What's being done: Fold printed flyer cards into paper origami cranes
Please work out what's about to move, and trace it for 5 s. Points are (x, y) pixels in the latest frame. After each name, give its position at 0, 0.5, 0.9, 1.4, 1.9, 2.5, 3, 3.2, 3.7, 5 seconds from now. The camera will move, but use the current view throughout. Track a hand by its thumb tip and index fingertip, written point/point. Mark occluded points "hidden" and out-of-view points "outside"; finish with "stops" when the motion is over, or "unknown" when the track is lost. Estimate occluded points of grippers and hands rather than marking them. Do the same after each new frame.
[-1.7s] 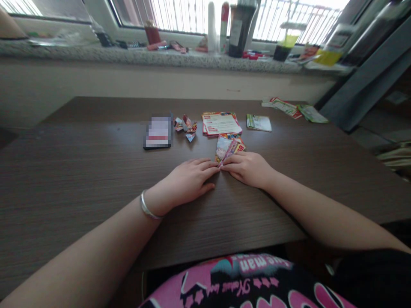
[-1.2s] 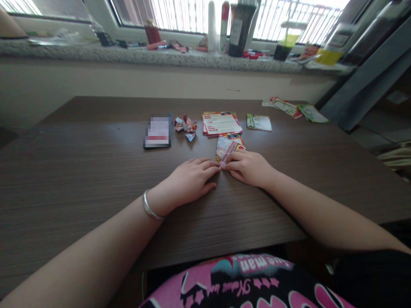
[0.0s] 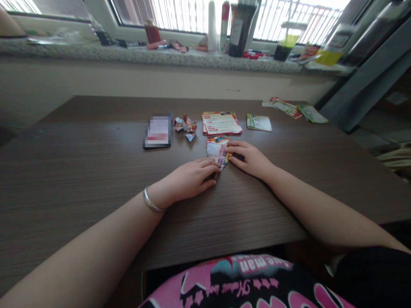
partly folded printed flyer: (219, 151) (220, 151) (221, 151) (221, 152) (223, 151) (222, 153) (223, 152) (223, 153) (222, 156) (220, 171)
left hand: (215, 181)/(222, 174) (220, 175)/(223, 170) (220, 175)/(228, 164) (219, 175)/(226, 163) (218, 175)/(223, 161) (218, 174)/(224, 162) (217, 175)/(223, 162) (218, 176)/(220, 156) (215, 182)/(216, 157) (215, 180)/(216, 149)
right hand: (229, 159)/(223, 152) (230, 152)/(226, 149) (228, 151)/(227, 151) (228, 159)/(228, 158) (226, 176)/(221, 176) (242, 156)/(239, 157) (226, 160)/(236, 148) (221, 165)/(231, 145) (232, 153)/(240, 140) (225, 175)/(216, 156)

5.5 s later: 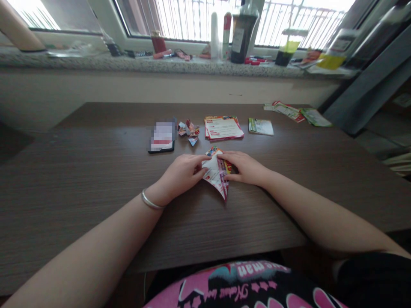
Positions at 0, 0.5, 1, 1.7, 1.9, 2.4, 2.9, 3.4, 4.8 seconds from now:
partly folded printed flyer: (218, 171) (220, 173) (217, 172) (215, 171) (214, 171) (213, 170) (213, 169) (215, 166) (216, 163)
left hand: (207, 169)/(211, 161) (217, 192)/(216, 173) (217, 189)/(218, 171) (217, 198)/(222, 172) (218, 190)/(224, 171) (218, 188)/(218, 167) (217, 189)/(219, 169) (216, 188)/(225, 182) (224, 192)/(230, 179)
right hand: (223, 179)/(216, 157) (225, 175)/(219, 150) (233, 164)/(226, 151) (231, 178)/(222, 169) (229, 178)/(223, 172) (227, 178)/(223, 176) (226, 173)/(223, 173) (231, 167)/(228, 167) (238, 156)/(234, 154)

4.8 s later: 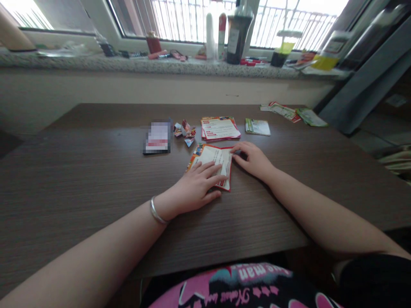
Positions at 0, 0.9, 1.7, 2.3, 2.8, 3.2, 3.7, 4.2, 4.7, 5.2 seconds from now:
left hand: (221, 194)/(227, 179) (221, 184)/(225, 177) (220, 186)/(225, 178) (221, 186)/(226, 177) (220, 186)/(228, 176) (220, 189)/(228, 176) (221, 191)/(229, 173) stops
right hand: (235, 157)/(231, 154) (235, 155)/(229, 153) (230, 158)/(232, 157) (228, 164)/(232, 160) (230, 159)/(231, 160) (236, 156)/(235, 158) (233, 159)/(235, 149) (230, 160)/(229, 146) stops

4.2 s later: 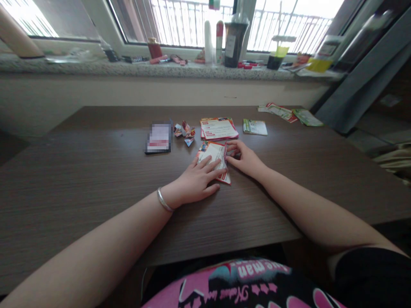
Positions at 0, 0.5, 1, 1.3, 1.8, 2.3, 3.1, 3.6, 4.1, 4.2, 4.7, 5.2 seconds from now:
right hand: (226, 158)/(226, 145) (226, 154)/(225, 145) (225, 156)/(226, 145) (227, 154)/(228, 147) (227, 156)/(230, 152) (227, 158)/(233, 159) (227, 160)/(228, 161) (226, 156)/(228, 162) (230, 156)/(229, 161) (230, 156)/(230, 161) (230, 159)/(231, 160) (228, 157)/(231, 138)

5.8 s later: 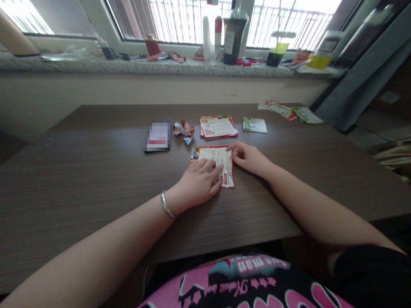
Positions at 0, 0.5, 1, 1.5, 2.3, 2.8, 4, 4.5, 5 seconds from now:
left hand: (222, 183)/(223, 167) (220, 182)/(224, 169) (219, 181)/(225, 171) (218, 187)/(226, 177) (221, 186)/(226, 170) (221, 186)/(227, 174) (221, 184)/(222, 163) (220, 180)/(222, 165) (220, 178)/(221, 169)
right hand: (232, 158)/(226, 151) (227, 162)/(225, 162) (229, 161)/(226, 163) (227, 162)/(225, 163) (227, 159)/(225, 160) (229, 155)/(224, 151) (230, 156)/(228, 156) (229, 168)/(225, 170) (235, 161)/(231, 162)

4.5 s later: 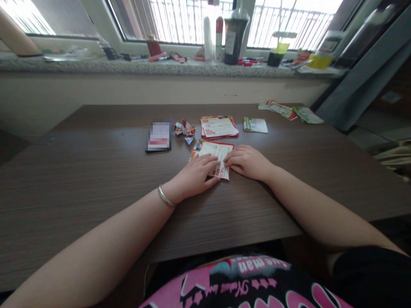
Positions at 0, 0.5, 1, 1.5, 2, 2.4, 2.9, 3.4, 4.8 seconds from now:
partly folded printed flyer: (213, 158) (213, 158) (214, 161) (220, 159) stops
left hand: (219, 179)/(222, 164) (220, 177)/(221, 168) (218, 178)/(221, 173) (219, 173)/(219, 171) (215, 171)/(218, 173) (215, 177)/(221, 178) (210, 178)/(219, 180) (211, 177)/(220, 179) (214, 173)/(220, 177)
right hand: (229, 167)/(224, 169) (235, 160)/(231, 161) (231, 168)/(228, 169) (228, 162)/(225, 150) (228, 170)/(223, 175) (225, 174)/(222, 175) (234, 170)/(229, 175) (229, 174)/(221, 176) (239, 162)/(236, 165)

